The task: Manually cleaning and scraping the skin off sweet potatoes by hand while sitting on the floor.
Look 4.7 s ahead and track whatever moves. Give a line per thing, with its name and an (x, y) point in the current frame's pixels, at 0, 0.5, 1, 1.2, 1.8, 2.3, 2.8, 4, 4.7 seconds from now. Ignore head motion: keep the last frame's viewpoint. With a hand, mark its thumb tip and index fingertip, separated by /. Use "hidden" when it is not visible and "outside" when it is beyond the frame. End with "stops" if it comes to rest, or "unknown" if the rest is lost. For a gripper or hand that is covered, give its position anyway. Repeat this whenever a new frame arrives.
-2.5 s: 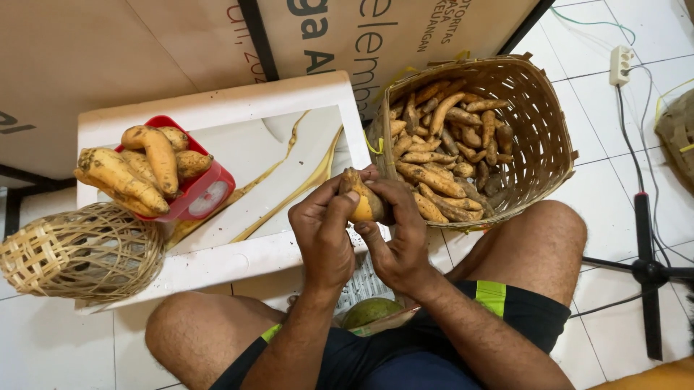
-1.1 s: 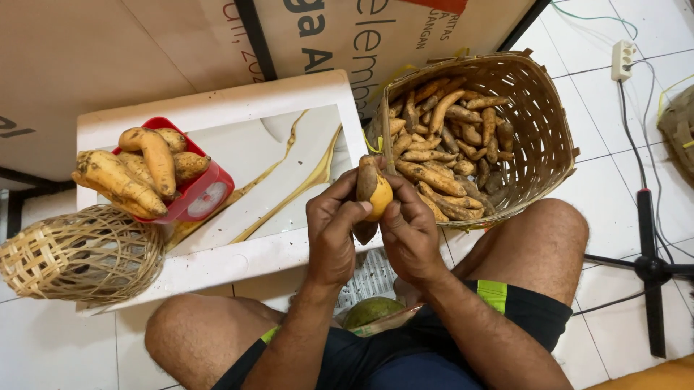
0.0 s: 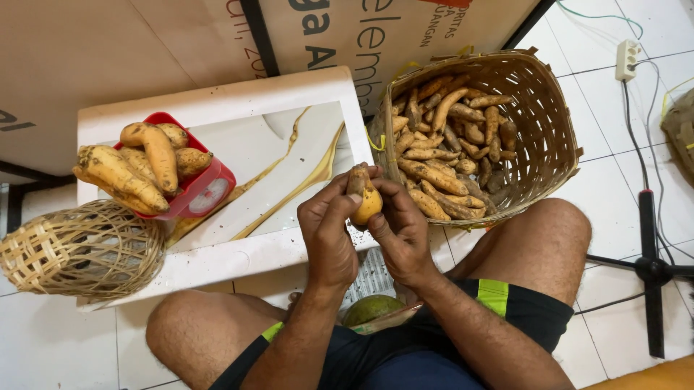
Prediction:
left hand: (361, 200)/(374, 171) (357, 200)/(372, 177) (355, 199)/(373, 180) (352, 200)/(373, 179) (363, 205)/(376, 175) (326, 182)/(337, 166) (364, 208)/(381, 170) (350, 196)/(370, 181) (351, 193)/(366, 177)
right hand: (377, 214)/(366, 185) (362, 222)/(363, 192) (360, 221)/(363, 190) (362, 219)/(363, 188) (364, 217)/(366, 184) (367, 213)/(371, 179) (379, 210)/(374, 180) (361, 217)/(361, 188) (355, 221)/(362, 189)

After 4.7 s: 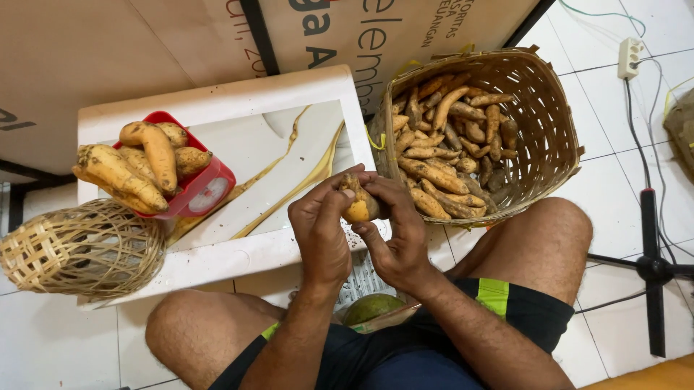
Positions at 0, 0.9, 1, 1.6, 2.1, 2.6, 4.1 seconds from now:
partly scraped sweet potato: (359, 202) (359, 203) (359, 202) (364, 193) (357, 195) (367, 192) (376, 190)
left hand: (351, 193)/(366, 177) (347, 188)/(368, 179) (341, 184)/(366, 178) (333, 173)/(333, 161) (323, 166)/(338, 162) (338, 176)/(336, 170) (367, 180)/(370, 157)
right hand: (355, 220)/(362, 188) (358, 220)/(362, 188) (362, 219)/(365, 189) (366, 210)/(367, 180) (358, 213)/(363, 182) (369, 208)/(369, 178) (405, 186)/(392, 157)

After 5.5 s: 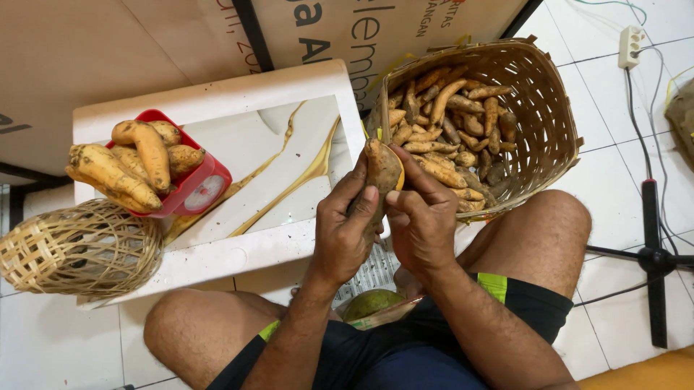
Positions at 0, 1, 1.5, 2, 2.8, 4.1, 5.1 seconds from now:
partly scraped sweet potato: (378, 186) (361, 196) stops
left hand: (374, 192)/(374, 152) (355, 194)/(352, 156) (350, 195)/(347, 157) (351, 192)/(349, 156) (354, 193)/(353, 156) (350, 195)/(356, 160) (341, 191)/(344, 159)
right hand: (393, 202)/(396, 148) (377, 192)/(378, 139) (379, 192)/(376, 149) (372, 203)/(370, 141) (379, 200)/(374, 147) (364, 202)/(371, 148) (372, 207)/(374, 162)

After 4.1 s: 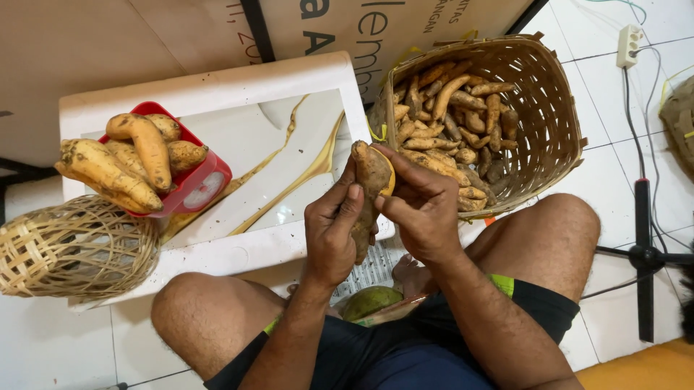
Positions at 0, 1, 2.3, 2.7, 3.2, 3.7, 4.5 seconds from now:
left hand: (358, 193)/(363, 156) (348, 188)/(350, 154) (352, 186)/(354, 153) (357, 190)/(360, 156) (358, 187)/(354, 153) (351, 185)/(351, 150) (343, 192)/(347, 160)
right hand: (372, 200)/(380, 144) (380, 205)/(381, 158) (375, 192)/(376, 150) (377, 190)/(375, 147) (375, 185)/(373, 146) (381, 186)/(375, 144) (384, 181)/(373, 145)

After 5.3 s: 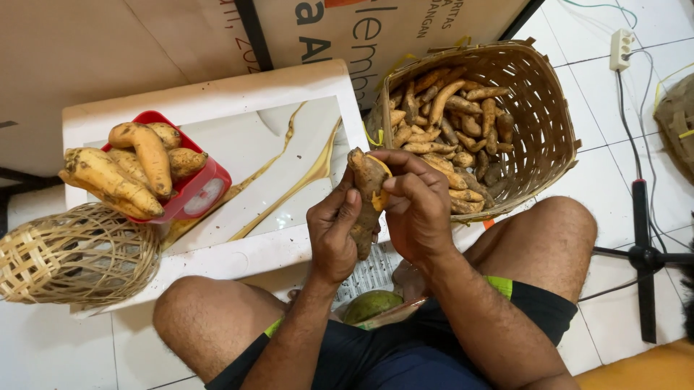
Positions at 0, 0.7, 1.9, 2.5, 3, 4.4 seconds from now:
left hand: (350, 195)/(356, 166) (350, 195)/(363, 168) (353, 199)/(367, 174) (346, 194)/(359, 166) (354, 193)/(359, 160) (352, 191)/(354, 157)
right hand: (388, 186)/(373, 154) (397, 185)/(373, 158) (386, 179)/(376, 168) (387, 202)/(381, 155) (378, 205)/(379, 157) (374, 198)/(369, 147)

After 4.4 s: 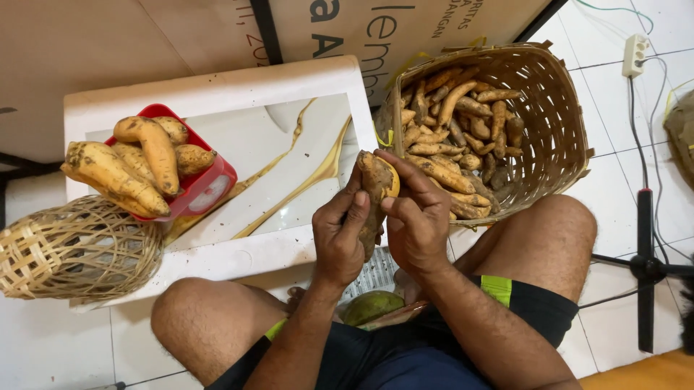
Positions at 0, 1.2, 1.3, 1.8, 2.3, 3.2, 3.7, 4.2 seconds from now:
partly scraped sweet potato: (374, 199) (354, 195) (354, 195) (363, 205) (369, 206) (373, 206) (375, 206) (379, 206)
left hand: (361, 195)/(364, 160) (339, 194)/(339, 161) (339, 194)/(337, 161) (347, 204)/(354, 172) (354, 207)/(360, 173) (360, 206)/(362, 172) (364, 205)/(374, 176) (369, 207)/(378, 176)
right hand: (384, 204)/(380, 150) (363, 203)/(354, 143) (364, 208)/(356, 144) (377, 204)/(363, 151) (380, 210)/(367, 160) (384, 188)/(367, 156) (389, 189)/(373, 157) (393, 190)/(375, 161)

